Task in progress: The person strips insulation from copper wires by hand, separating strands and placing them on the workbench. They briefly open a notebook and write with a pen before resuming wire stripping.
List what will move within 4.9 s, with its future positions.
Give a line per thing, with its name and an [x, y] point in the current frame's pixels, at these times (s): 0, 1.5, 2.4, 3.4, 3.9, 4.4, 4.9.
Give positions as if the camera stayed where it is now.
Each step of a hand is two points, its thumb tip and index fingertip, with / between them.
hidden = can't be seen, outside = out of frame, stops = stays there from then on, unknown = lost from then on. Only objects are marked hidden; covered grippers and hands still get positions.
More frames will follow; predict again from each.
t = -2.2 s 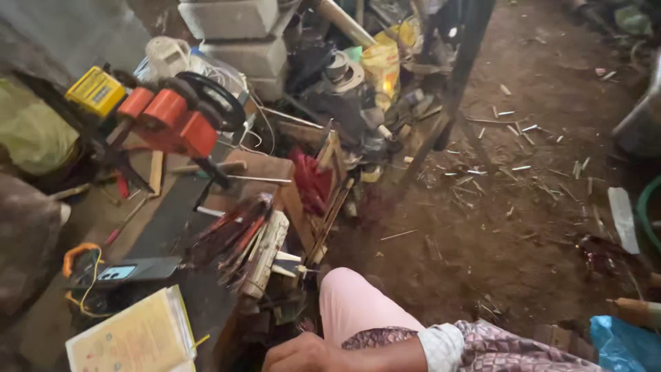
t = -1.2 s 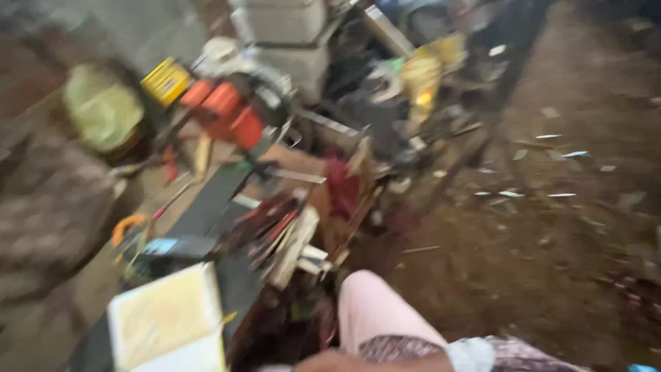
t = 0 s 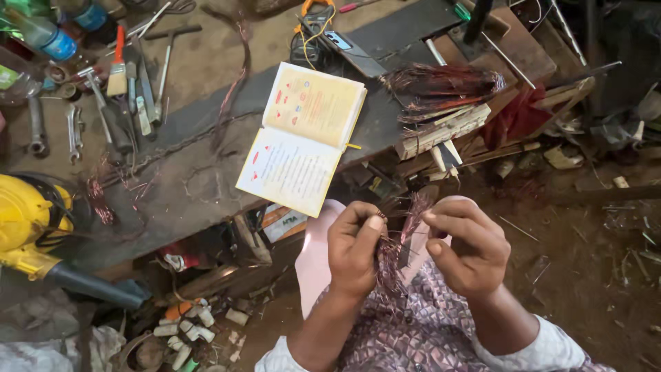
left hand: [377, 220]/[381, 219] [384, 220]/[389, 220] [390, 226]/[392, 225] stops
right hand: [428, 238]/[431, 215] [431, 266]/[414, 209] [427, 273]/[421, 212] [434, 264]/[427, 215] [428, 269]/[424, 230] [430, 262]/[424, 205] [429, 272]/[423, 230]

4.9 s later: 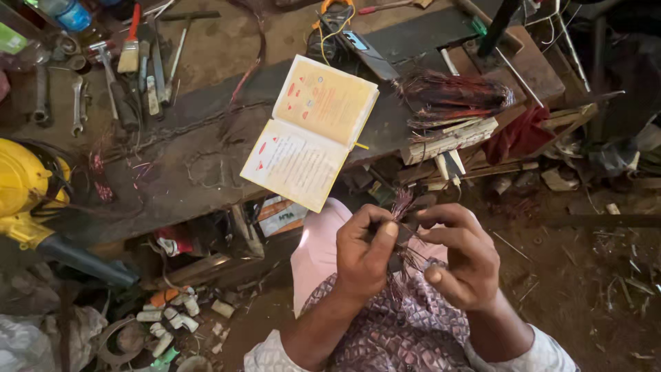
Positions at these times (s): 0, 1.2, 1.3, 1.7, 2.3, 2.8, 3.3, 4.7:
shiny reddish copper wire bundle: [401, 253] [368, 258] [361, 258] [369, 250] [388, 257] [419, 239] [408, 258] [362, 254]
left hand: [392, 225]/[395, 225] [346, 197]/[351, 196] [331, 196]/[335, 195] [318, 194]/[324, 193] [321, 206]/[349, 196] [342, 227]/[351, 179] [385, 243]/[345, 196] [311, 196]/[330, 210]
right hand: [430, 273]/[427, 232] [441, 237]/[427, 224] [425, 240]/[417, 235] [399, 242]/[390, 245] [411, 232]/[404, 227] [442, 213]/[435, 210] [429, 227]/[425, 219] [380, 266]/[375, 249]

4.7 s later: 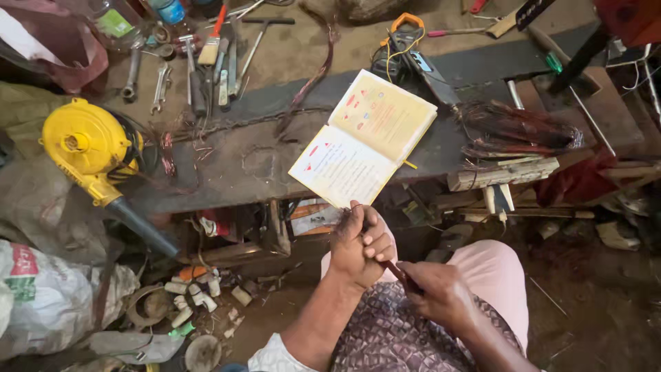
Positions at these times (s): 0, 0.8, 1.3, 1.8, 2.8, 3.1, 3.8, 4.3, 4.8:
shiny reddish copper wire bundle: [395, 271] [298, 110] [251, 81] stops
long dark copper wire bundle: [322, 72] [322, 72] [318, 34] outside [504, 193] [474, 195] [455, 221] [454, 230] [461, 230]
left hand: [354, 204]/[370, 222] [307, 133]/[307, 133] [319, 95]/[309, 75] [276, 57]/[273, 56] [483, 225]/[481, 196] [451, 216]/[459, 215] [439, 240]/[445, 237] [437, 242]/[440, 242] [432, 234]/[434, 238]
right hand: [408, 287]/[406, 269] [428, 272]/[432, 252] [410, 256]/[411, 245] [418, 249]/[416, 241] [454, 236]/[456, 215] [451, 251]/[456, 228] [471, 226]/[471, 218] [457, 236]/[460, 231] [472, 236]/[474, 226]

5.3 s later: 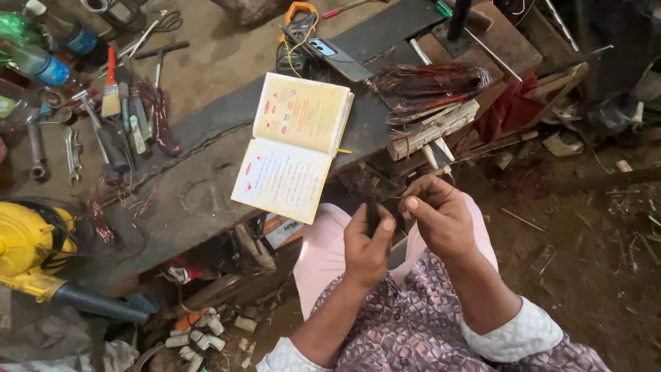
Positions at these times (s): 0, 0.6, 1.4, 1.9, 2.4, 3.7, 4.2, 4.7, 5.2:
long dark copper wire bundle: [374, 215] [377, 214] [386, 216] [378, 217] [383, 219] [383, 215] [387, 215] stops
left hand: [389, 218]/[388, 223] [386, 219]/[387, 224] [396, 224]/[395, 224] [388, 221]/[388, 222] [395, 223]/[393, 222] [388, 220]/[391, 220] [379, 211]/[378, 203] [387, 216]/[390, 212] [384, 215]/[386, 212]
right hand: [411, 200]/[411, 199] [414, 204]/[415, 201] [410, 204]/[417, 191] [412, 204]/[416, 196] [409, 204]/[409, 189] [396, 207]/[405, 202] [407, 205]/[410, 198] [397, 201]/[401, 198] [401, 202]/[405, 200]

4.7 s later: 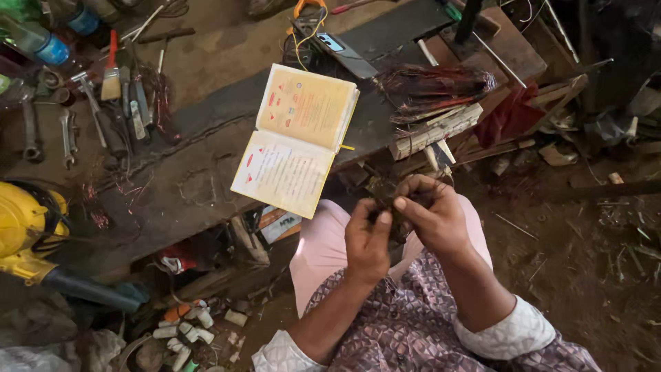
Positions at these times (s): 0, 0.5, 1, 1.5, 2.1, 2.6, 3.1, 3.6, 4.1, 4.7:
right hand: [398, 200]/[402, 197] [403, 200]/[406, 199] [407, 203]/[409, 193] [405, 202]/[408, 199] [414, 201]/[415, 200] [402, 201]/[405, 196] [415, 200]/[416, 197] [400, 202]/[406, 202] stops

